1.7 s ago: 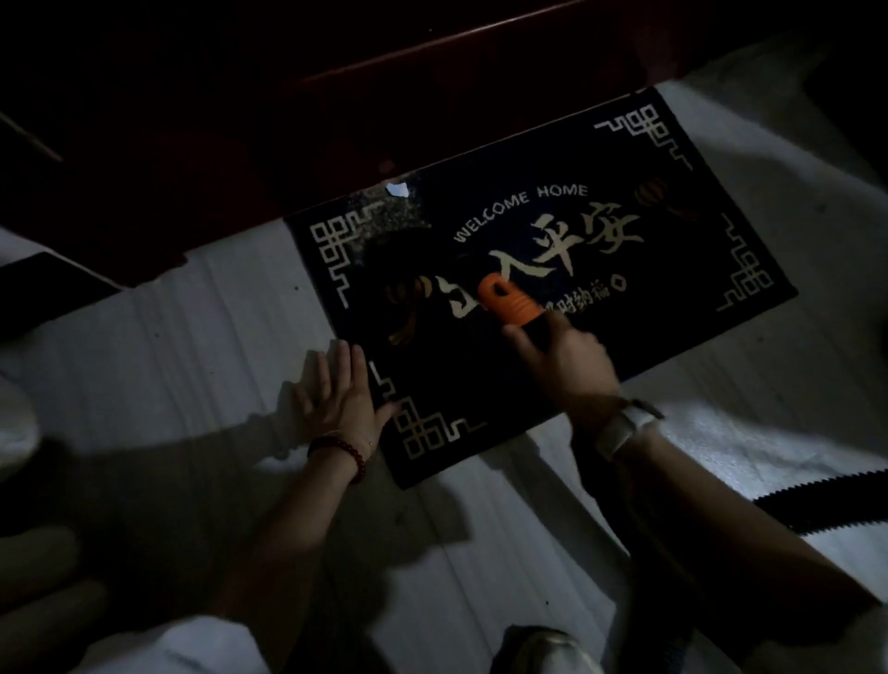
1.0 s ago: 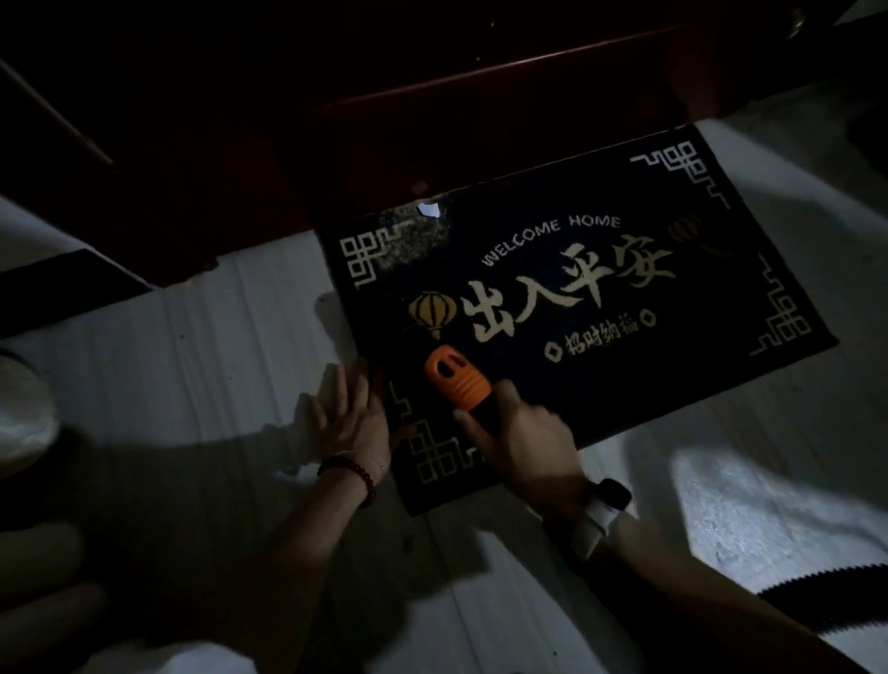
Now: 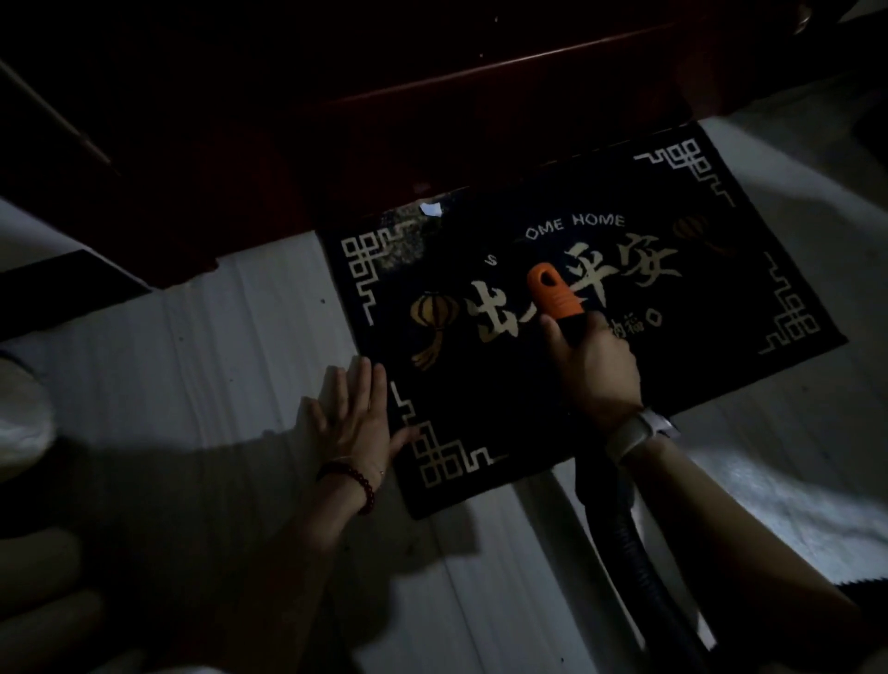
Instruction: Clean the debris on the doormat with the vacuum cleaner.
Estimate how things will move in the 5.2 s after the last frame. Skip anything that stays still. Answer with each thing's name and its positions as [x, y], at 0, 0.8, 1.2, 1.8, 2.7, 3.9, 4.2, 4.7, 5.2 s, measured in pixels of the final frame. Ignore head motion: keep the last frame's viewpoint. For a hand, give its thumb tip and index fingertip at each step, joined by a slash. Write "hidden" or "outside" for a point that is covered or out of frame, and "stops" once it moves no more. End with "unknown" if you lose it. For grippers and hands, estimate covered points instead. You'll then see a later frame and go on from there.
black welcome doormat: [574, 308] [577, 319] [578, 330] stops
black vacuum hose with orange collar and nozzle: [558, 295] [551, 293] [549, 282] [537, 268] [477, 297] [411, 344] [467, 352] [464, 375] [540, 311]
left hand: [415, 418]/[375, 357] [419, 437]/[378, 372] [427, 453]/[379, 387] [420, 457]/[383, 399] [417, 451]/[380, 384] [413, 452]/[381, 387] [417, 452]/[378, 387] stops
right hand: [544, 312]/[575, 323] [537, 309]/[551, 323] [536, 299]/[549, 314] [520, 284]/[535, 305] [467, 321]/[496, 321] [403, 373]/[436, 358] [459, 383]/[488, 371] [459, 405]/[491, 387] [524, 333]/[552, 336]

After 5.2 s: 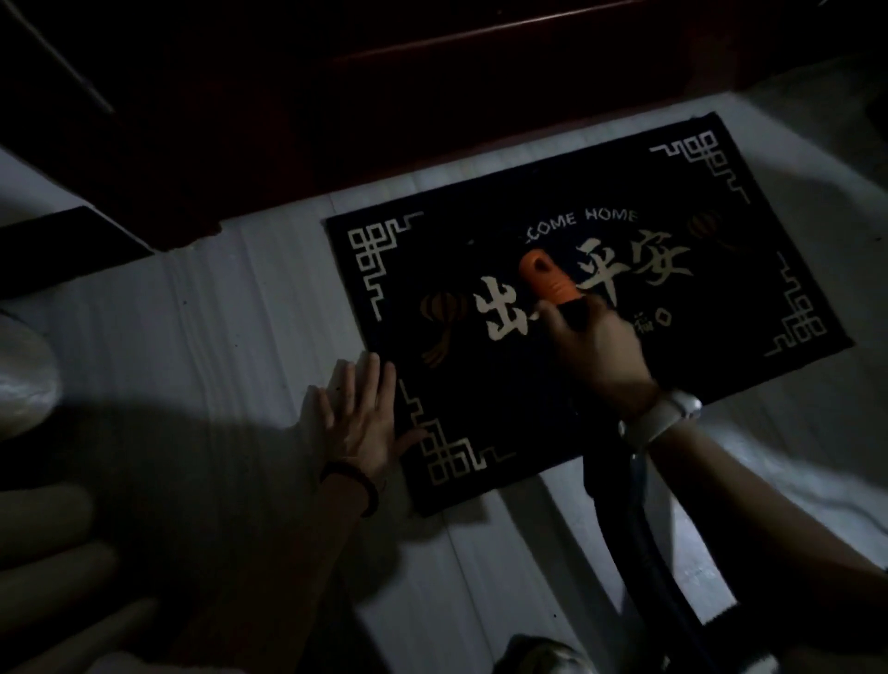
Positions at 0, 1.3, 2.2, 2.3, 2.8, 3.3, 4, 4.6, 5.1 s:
black welcome doormat: [583, 306] [584, 302] [577, 295] [579, 294] [576, 292] [567, 299] [564, 291] [549, 273] [550, 273]
black vacuum hose with orange collar and nozzle: [551, 281] [468, 283] [544, 488] [553, 466] [546, 445] [554, 428] [629, 433] [626, 425] [629, 510]
left hand: [428, 419]/[387, 353] [426, 421]/[388, 355] [413, 436]/[361, 355] [414, 433]/[374, 351] [420, 432]/[384, 350] [414, 421]/[375, 342] [520, 459]/[478, 368] [513, 448]/[468, 351] [506, 451]/[470, 352]
right hand: [535, 302]/[561, 307] [466, 308]/[492, 269] [537, 523]/[556, 457] [546, 497]/[567, 438] [547, 479]/[564, 418] [556, 460]/[579, 405] [619, 461]/[648, 405] [605, 410]/[616, 376] [613, 506]/[631, 447]

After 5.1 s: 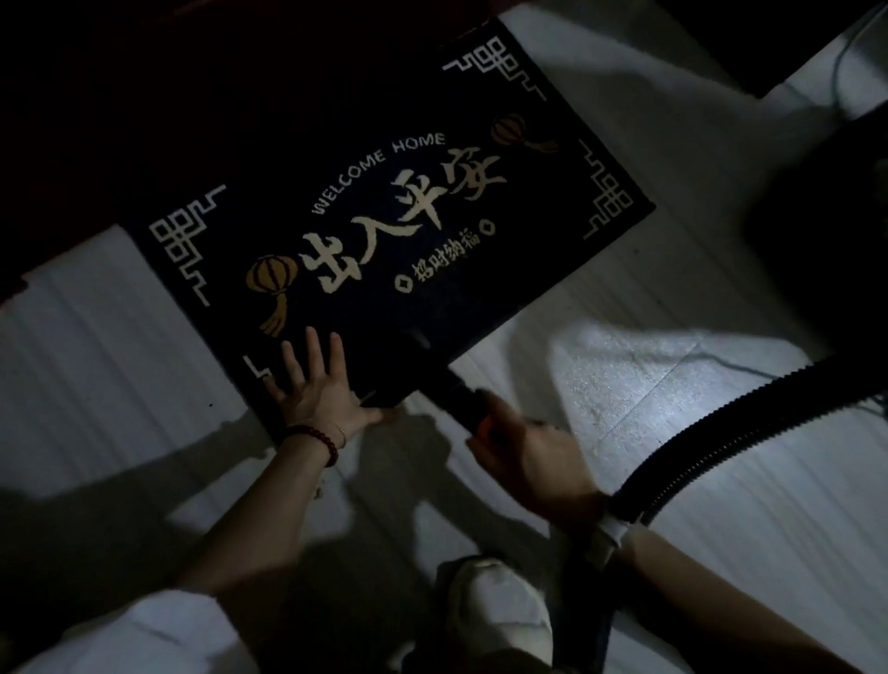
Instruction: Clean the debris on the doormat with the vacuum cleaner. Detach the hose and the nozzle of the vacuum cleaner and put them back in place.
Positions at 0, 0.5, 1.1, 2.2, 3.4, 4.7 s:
black vacuum hose with orange collar and nozzle: [486, 424] [491, 412] [400, 377] [628, 418] hidden hidden
left hand: [392, 409]/[332, 329] [332, 405]/[306, 336] [240, 429]/[234, 370] outside unknown
right hand: [469, 426]/[478, 369] [469, 416]/[478, 362] [373, 381]/[379, 359] [511, 500]/[567, 133] unknown

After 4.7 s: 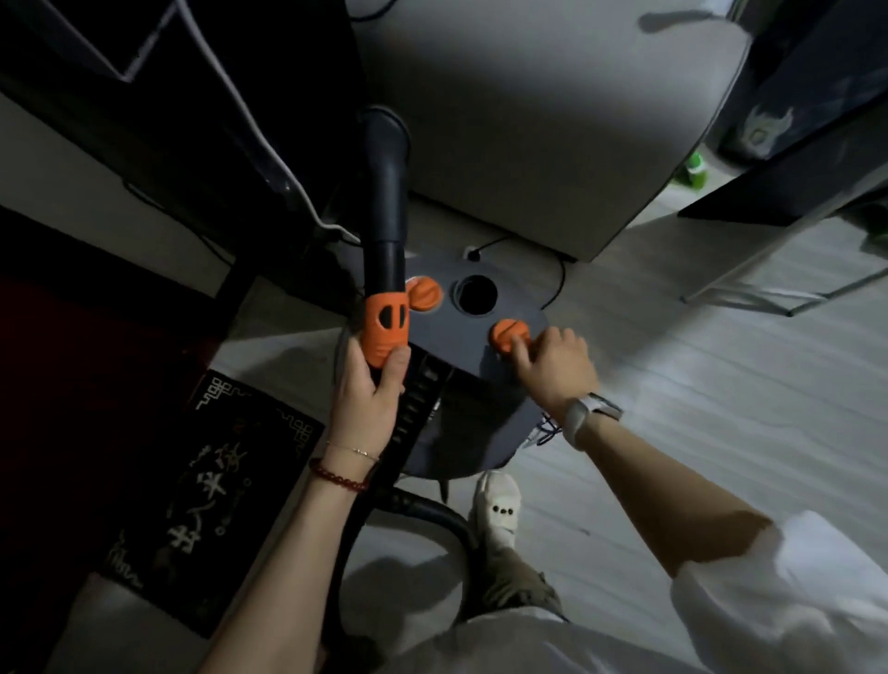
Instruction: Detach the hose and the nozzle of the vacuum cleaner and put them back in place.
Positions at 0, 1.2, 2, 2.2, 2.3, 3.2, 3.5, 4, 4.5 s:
black vacuum hose with orange collar and nozzle: [386, 328] [342, 292] [322, 328] [253, 363] [206, 397] [400, 571] [504, 492] [508, 394] [338, 365]
left hand: [402, 347]/[389, 344] [342, 304]/[347, 319] [325, 337]/[333, 346] [249, 369]/[279, 391] [184, 419]/[240, 432] [504, 642]/[457, 540] [548, 556]/[489, 477] [570, 400]/[521, 356] [374, 350]/[357, 336]
right hand: [517, 337]/[542, 350] [419, 308]/[449, 301] [412, 355]/[418, 326] [353, 532]/[344, 465] [332, 574]/[330, 501] [540, 560]/[525, 505] [604, 454]/[601, 401] [592, 296]/[572, 253] [419, 291]/[403, 220]

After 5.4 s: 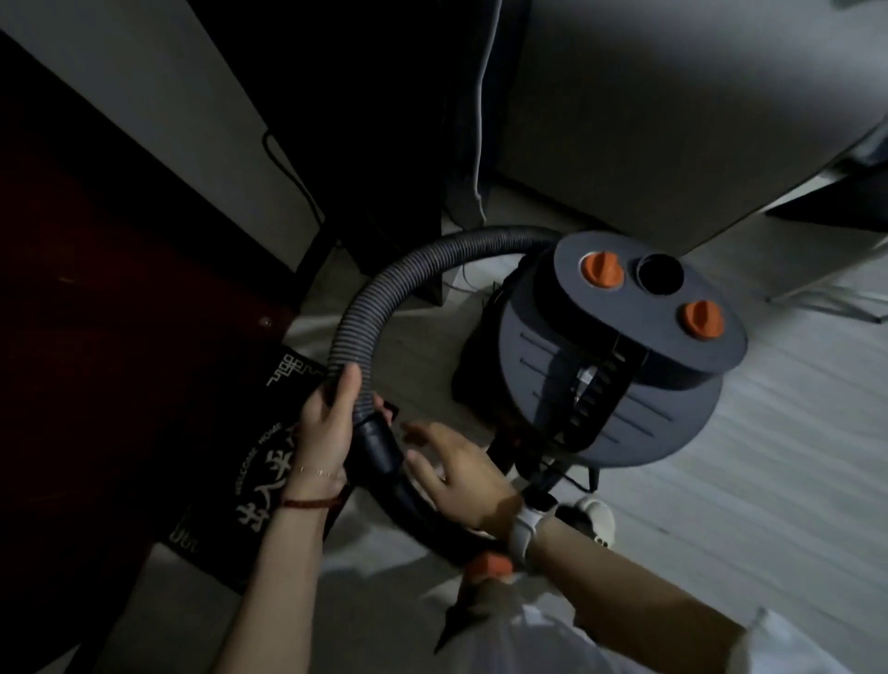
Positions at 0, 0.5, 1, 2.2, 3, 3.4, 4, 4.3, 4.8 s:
black vacuum hose with orange collar and nozzle: [369, 438] [396, 541] [573, 625] [640, 527] [627, 525] [613, 522] [637, 547] stops
gray canister vacuum cleaner with orange knobs: [610, 354] [610, 354] [610, 354] [610, 354] [610, 354] [610, 354] [603, 383] [600, 392] [616, 409]
left hand: [353, 362]/[371, 394] [334, 453]/[375, 481] [520, 564]/[503, 558] [623, 524]/[538, 482] [600, 521]/[527, 472] [606, 516]/[524, 473] [547, 473]/[526, 434] [525, 416]/[512, 375] [616, 376]/[604, 319]
right hand: [403, 447]/[403, 420] [431, 603]/[432, 527] outside/[613, 619] [641, 554]/[642, 512] [624, 529]/[625, 513] [613, 523]/[620, 514] [624, 466]/[654, 431] [613, 417]/[669, 395] [649, 446]/[699, 414]

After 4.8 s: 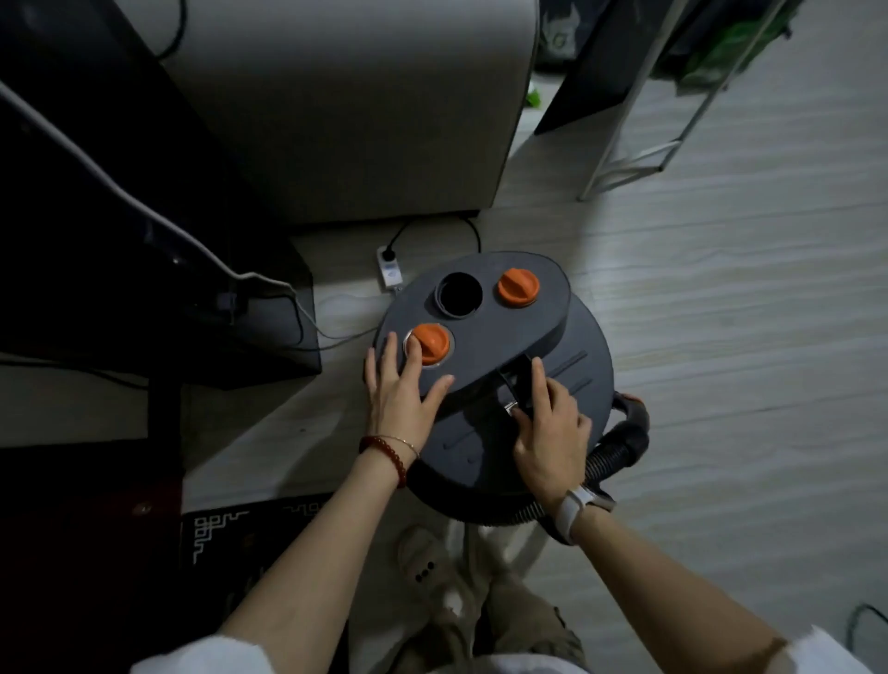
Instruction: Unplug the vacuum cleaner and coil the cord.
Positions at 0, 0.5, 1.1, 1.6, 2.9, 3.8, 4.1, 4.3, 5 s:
gray canister vacuum cleaner with orange knobs: [493, 382] [522, 375] [585, 521] stops
black power cord with plug: [472, 227] [472, 227] [472, 227] [472, 227] [416, 227] [400, 61] [452, 17] [511, 74] outside
left hand: [447, 371]/[410, 327] [461, 366]/[436, 336] [362, 184]/[355, 174] [360, 247]/[359, 236] [377, 294]/[381, 263] [391, 152]/[403, 155] [425, 129]/[447, 129] [449, 147]/[470, 154] [513, 113]/[524, 140]
right hand: [516, 410]/[535, 357] [532, 361]/[542, 314] [401, 204]/[409, 196] [378, 264]/[386, 262] [382, 259]/[387, 263] [381, 192]/[379, 194] [510, 140]/[483, 143] [561, 140]/[565, 122] [445, 139]/[412, 160]

